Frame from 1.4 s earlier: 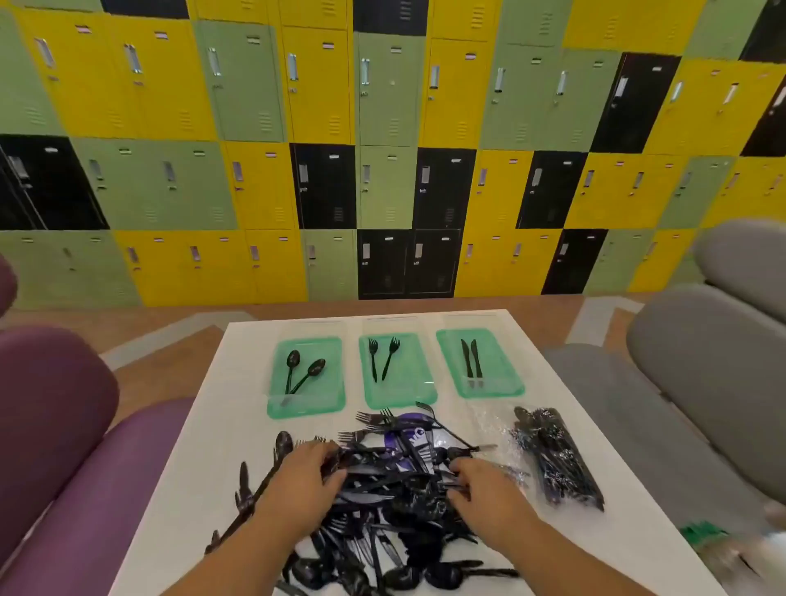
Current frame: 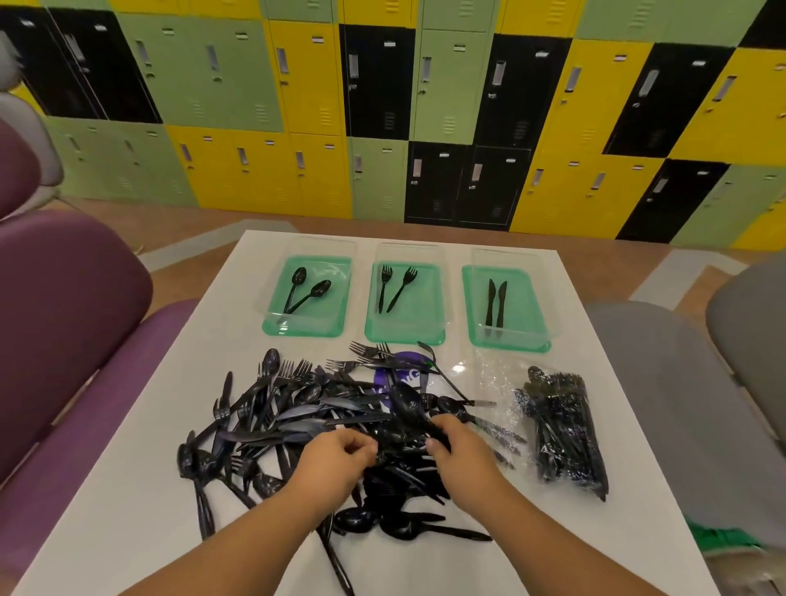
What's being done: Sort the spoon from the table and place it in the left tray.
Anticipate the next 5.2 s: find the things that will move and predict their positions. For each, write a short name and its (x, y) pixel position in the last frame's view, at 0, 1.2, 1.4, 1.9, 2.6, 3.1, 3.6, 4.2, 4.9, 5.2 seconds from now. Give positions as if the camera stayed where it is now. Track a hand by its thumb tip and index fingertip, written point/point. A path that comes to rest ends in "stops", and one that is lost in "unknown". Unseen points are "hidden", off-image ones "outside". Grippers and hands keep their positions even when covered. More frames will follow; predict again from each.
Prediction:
bunch of black plastic spoons: (415, 412) (312, 415) (323, 420) (327, 406) (329, 403) (330, 400) (405, 451) (314, 413) (331, 466) (339, 482)
left hand: (373, 446)/(379, 448) (339, 426)/(330, 435) (361, 438)/(354, 442) (348, 410)/(352, 424) (342, 404)/(346, 426) (351, 418)/(346, 426) (388, 475)/(394, 468) (328, 431)/(323, 438) (339, 505)/(327, 502) (347, 537)/(330, 504)
right hand: (425, 437)/(420, 429) (400, 450)/(396, 446) (386, 441)/(384, 445) (469, 429)/(457, 405) (459, 419)/(457, 412) (488, 459)/(466, 450) (482, 464)/(465, 459) (393, 476)/(402, 456) (408, 470)/(408, 460) (399, 487)/(403, 468)

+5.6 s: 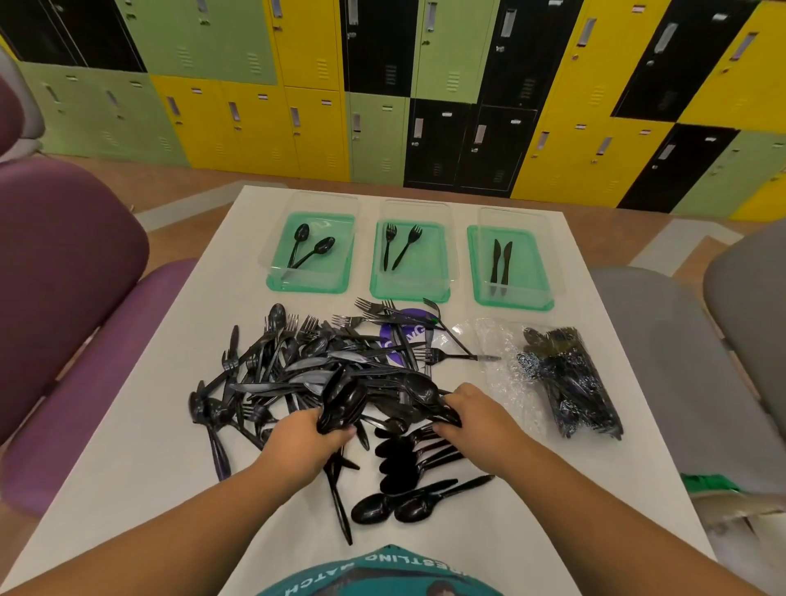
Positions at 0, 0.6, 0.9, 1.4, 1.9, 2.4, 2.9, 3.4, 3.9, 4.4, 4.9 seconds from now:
bunch of black plastic spoons: (340, 406) (322, 407) (346, 379) (351, 352) (318, 268) (312, 235) (315, 240) stops
left hand: (355, 426)/(344, 434) (348, 433)/(339, 436) (390, 414)/(377, 401) (382, 353)/(395, 362) (342, 269)/(354, 279) (327, 257)/(324, 258) (323, 258)/(300, 240) (339, 249)/(335, 240) (357, 393)/(362, 385) (358, 407)/(364, 400) (381, 383)/(405, 399)
right hand: (432, 418)/(433, 406) (441, 448)/(435, 443) (394, 403)/(396, 408) (363, 375)/(362, 369) (348, 307)/(340, 304) (392, 334)/(383, 336) (399, 336)/(388, 337) (450, 360)/(436, 358) (441, 406)/(434, 397) (430, 446)/(418, 439) (382, 407)/(376, 408)

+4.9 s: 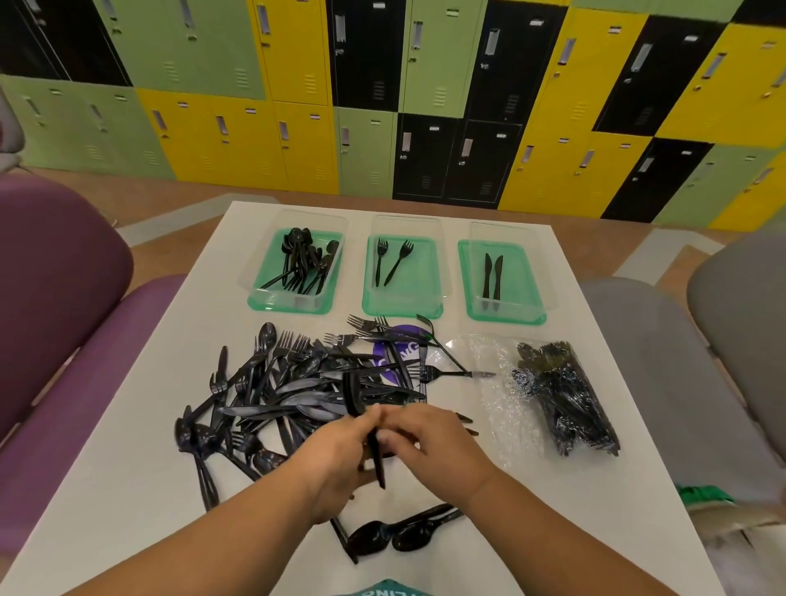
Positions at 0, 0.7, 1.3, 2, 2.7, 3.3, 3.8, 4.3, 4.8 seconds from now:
bunch of black plastic spoons: (362, 418) (329, 412) (334, 395) (347, 408) (218, 356) (245, 309) (237, 301) (193, 287) (232, 348)
left hand: (377, 406)/(402, 422) (366, 425)/(364, 428) (348, 387)/(361, 392) (384, 419)/(376, 423) (257, 369)/(247, 372) (262, 325)/(247, 333) (246, 308)/(245, 315) (210, 292)/(213, 293) (270, 362)/(261, 371)
right hand: (378, 431)/(372, 432) (415, 428)/(411, 421) (427, 526)/(401, 499) (371, 428)/(376, 450) (326, 388)/(322, 398) (325, 357)/(315, 351) (347, 319)/(345, 316) (342, 320)/(337, 329) (327, 369)/(331, 357)

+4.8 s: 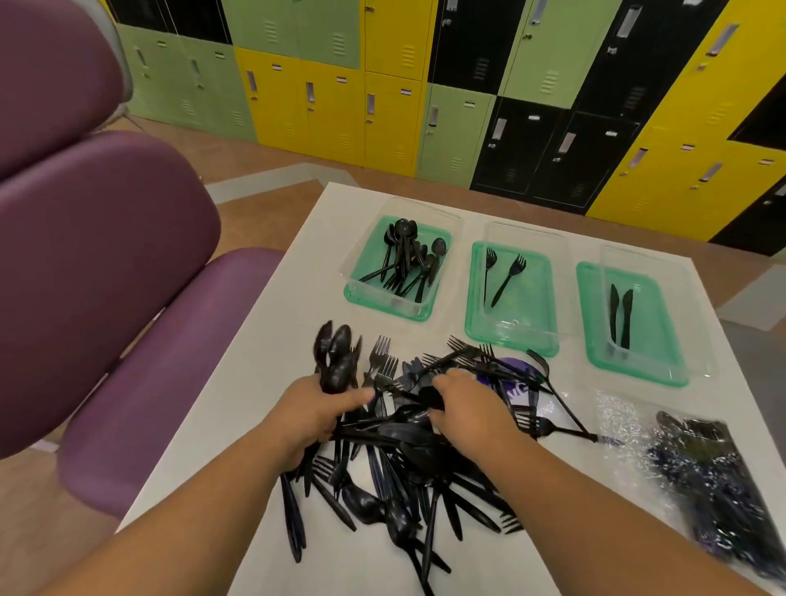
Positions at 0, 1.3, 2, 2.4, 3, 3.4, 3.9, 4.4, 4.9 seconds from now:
bunch of black plastic spoons: (335, 365) (342, 371) (380, 426) (346, 417) (408, 492) (409, 485) (361, 455) (335, 440) (382, 382)
small bunch of black plastic spoons: hidden hidden hidden (455, 505) (475, 515) (502, 515) (470, 511) (499, 506) (466, 517)
left hand: (376, 390)/(362, 396) (359, 393)/(358, 418) (416, 440)/(415, 445) (380, 442)/(372, 452) (419, 533)/(387, 521) (411, 523)/(394, 522) (380, 474)/(376, 469) (353, 456)/(353, 460) (387, 411)/(375, 400)
right hand: (428, 402)/(431, 386) (449, 457)/(447, 466) (467, 434)/(463, 443) (444, 514)/(459, 513) (476, 530)/(494, 544) (499, 525)/(507, 539) (473, 527)/(480, 494) (491, 507)/(493, 509) (467, 531)/(476, 505)

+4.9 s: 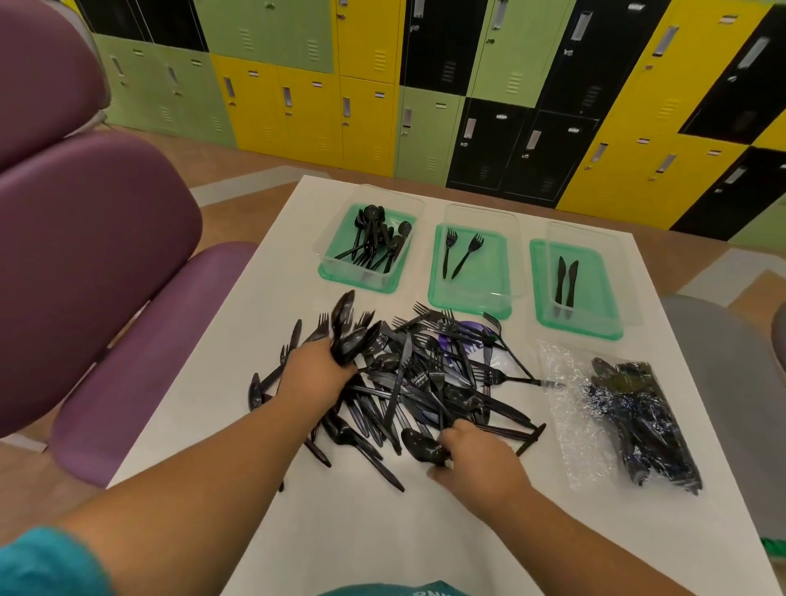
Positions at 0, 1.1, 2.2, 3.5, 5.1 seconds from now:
bunch of black plastic spoons: (350, 338) (267, 356) (235, 382) (247, 371) (370, 223)
small bunch of black plastic spoons: (426, 449) (347, 423) (324, 409) (340, 411) (387, 225)
left hand: (354, 362)/(345, 355) (298, 365)/(291, 377) (253, 395)/(244, 415) (271, 387)/(272, 382) (360, 238)/(354, 225)
right hand: (426, 458)/(435, 440) (352, 439)/(357, 421) (337, 418)/(334, 407) (341, 422)/(344, 422) (367, 231)/(367, 237)

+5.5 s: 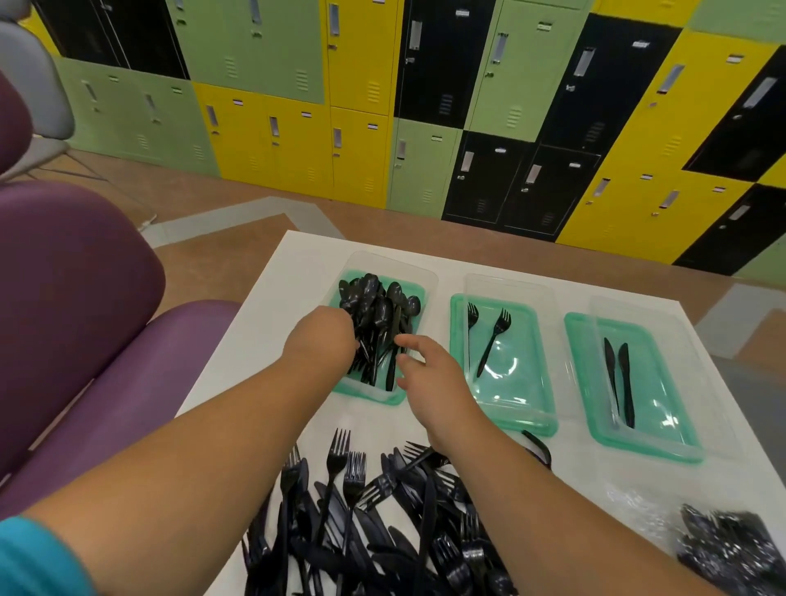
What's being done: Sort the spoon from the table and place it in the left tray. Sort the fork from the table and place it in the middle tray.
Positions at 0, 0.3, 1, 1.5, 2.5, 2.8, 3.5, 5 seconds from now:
bunch of black plastic forks: hidden hidden hidden hidden (474, 589) (446, 548) (398, 463) (358, 475)
bunch of black plastic forks: hidden hidden hidden hidden hidden (345, 476) (353, 494) (242, 500)
left hand: (344, 343)/(334, 345) (372, 333)/(357, 326) (376, 534)/(383, 551) outside (342, 467)/(311, 465) (348, 481)/(323, 495) (358, 512)/(334, 510) (242, 507)/(246, 553)
right hand: (406, 354)/(394, 332) (428, 368)/(416, 353) (483, 535)/(487, 549) (501, 595)/outside outside (437, 570)/outside (435, 464)/(420, 451) (351, 509)/(374, 506)

